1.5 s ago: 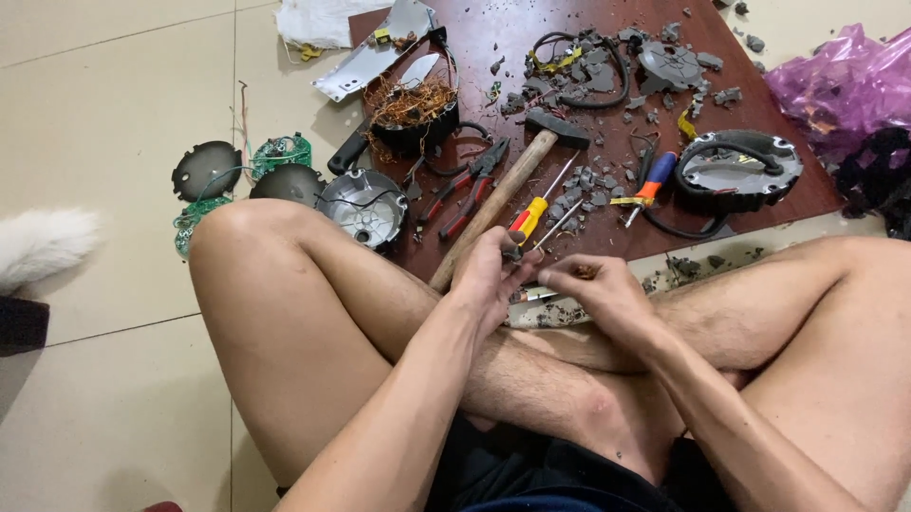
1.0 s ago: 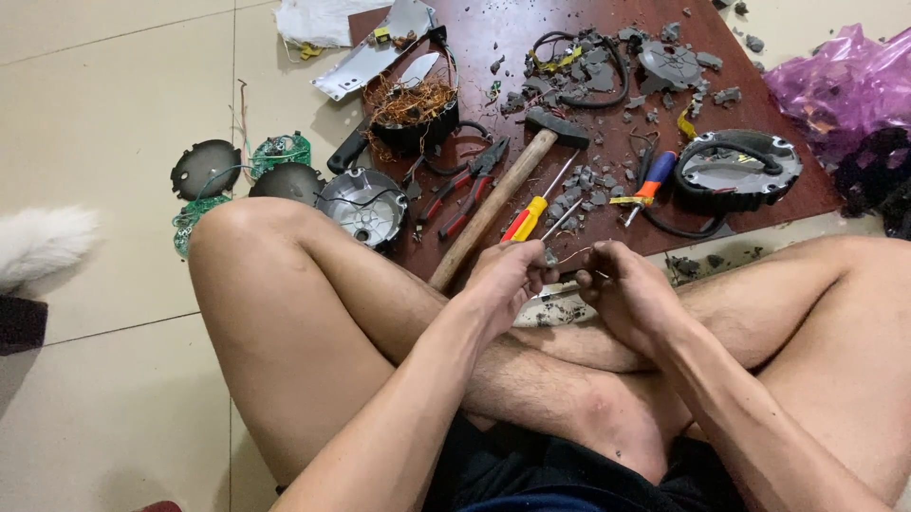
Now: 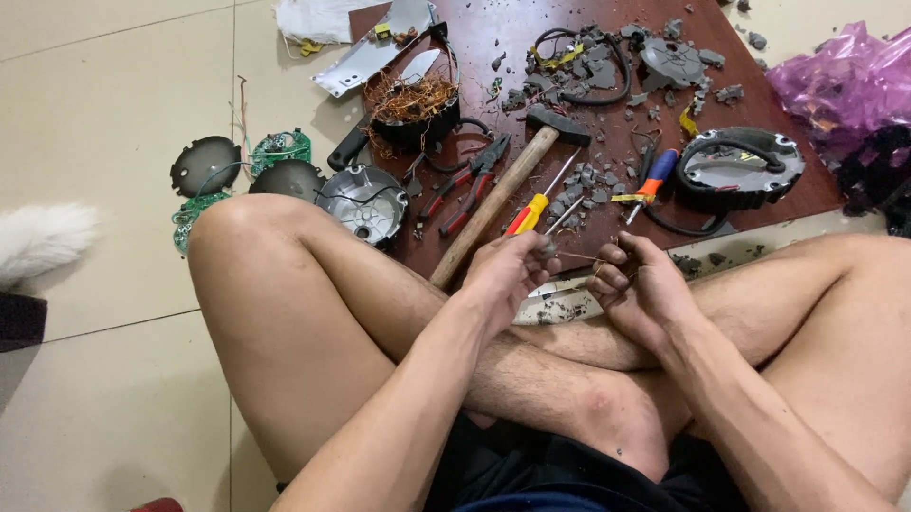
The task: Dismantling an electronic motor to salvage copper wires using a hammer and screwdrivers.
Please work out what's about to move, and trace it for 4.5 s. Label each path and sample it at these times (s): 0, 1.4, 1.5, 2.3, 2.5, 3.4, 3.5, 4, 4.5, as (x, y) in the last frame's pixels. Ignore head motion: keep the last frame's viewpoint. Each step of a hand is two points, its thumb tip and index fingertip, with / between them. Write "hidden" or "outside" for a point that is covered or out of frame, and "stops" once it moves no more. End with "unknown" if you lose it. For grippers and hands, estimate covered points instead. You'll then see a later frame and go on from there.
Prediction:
small grey motor coil segment: (547, 252) (553, 271) (550, 265) (543, 259) (544, 259) (576, 276) (582, 280) (547, 254) (549, 250)
thin copper wire strand: (584, 257) (603, 257) (597, 248) (561, 262) (563, 262) (590, 262) (592, 266) (579, 257) (567, 252)
left hand: (548, 241)/(542, 240) (547, 273)/(546, 256) (547, 269)/(542, 250) (539, 266)/(534, 250) (540, 261)/(531, 251) (568, 273)/(559, 257) (576, 284)/(576, 268) (544, 257)/(534, 249) (546, 246)/(533, 245)
right hand: (624, 235)/(637, 249) (673, 221)/(677, 233) (659, 215)/(665, 235) (548, 274)/(560, 288) (548, 265)/(570, 294) (597, 241)/(603, 255) (592, 241)/(600, 257) (587, 242)/(610, 258) (571, 242)/(571, 233)

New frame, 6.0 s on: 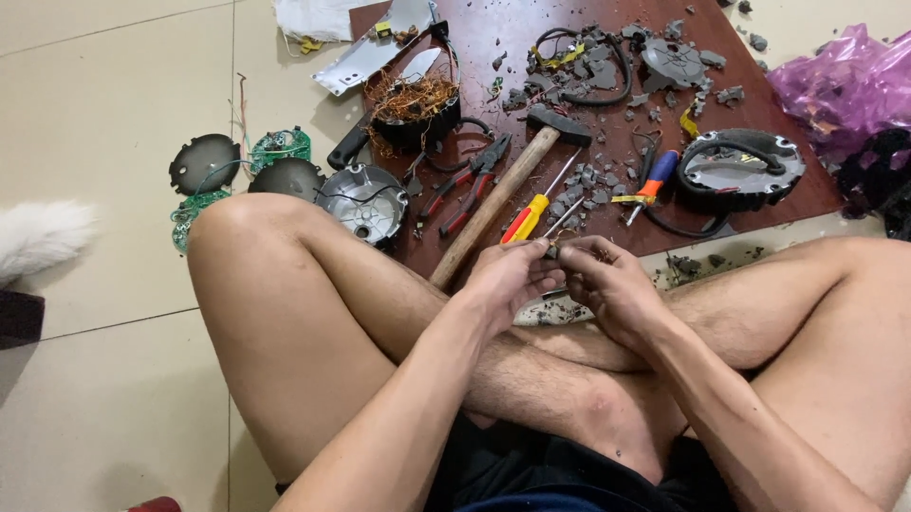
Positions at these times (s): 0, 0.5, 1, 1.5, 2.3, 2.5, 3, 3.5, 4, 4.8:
small grey motor coil segment: (552, 250) (556, 258) (571, 261) (561, 263) (575, 265) (563, 268) (548, 257) (551, 258) (537, 244) (540, 247)
thin copper wire strand: (578, 252) (570, 260) (589, 272) (583, 263) (607, 262) (602, 261) (577, 260) (584, 248) (564, 254) (612, 256)
left hand: (545, 237)/(544, 245) (550, 249)/(540, 240) (573, 258)/(555, 247) (562, 251)/(554, 255) (568, 272)/(568, 260) (565, 279)/(569, 272) (554, 266)/(554, 246) (555, 262)/(556, 252) (525, 235)/(532, 247) (546, 259)/(549, 245)
right hand: (563, 254)/(564, 248) (566, 259)/(567, 260) (579, 251)/(579, 253) (579, 256)/(578, 258) (618, 241)/(610, 245) (616, 236)/(610, 241) (562, 253)/(566, 259) (568, 248)/(568, 251) (572, 254)/(567, 259) (623, 235)/(639, 225)

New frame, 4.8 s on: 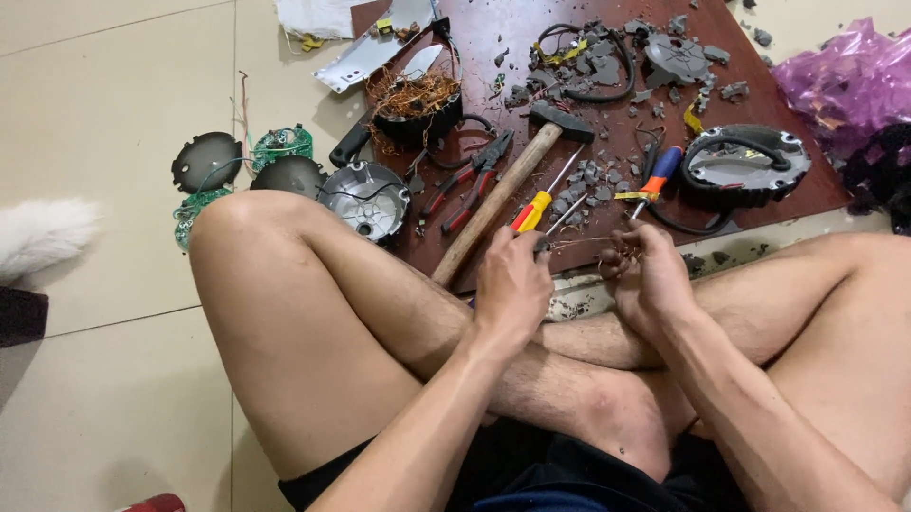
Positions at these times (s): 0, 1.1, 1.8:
thin copper wire strand: (615, 253) (581, 256) (544, 256)
left hand: (549, 256)/(551, 242) (544, 262)/(541, 254) (516, 242)/(526, 245)
right hand: (626, 232)/(643, 222) (566, 256)/(558, 264) (548, 277)/(550, 291)

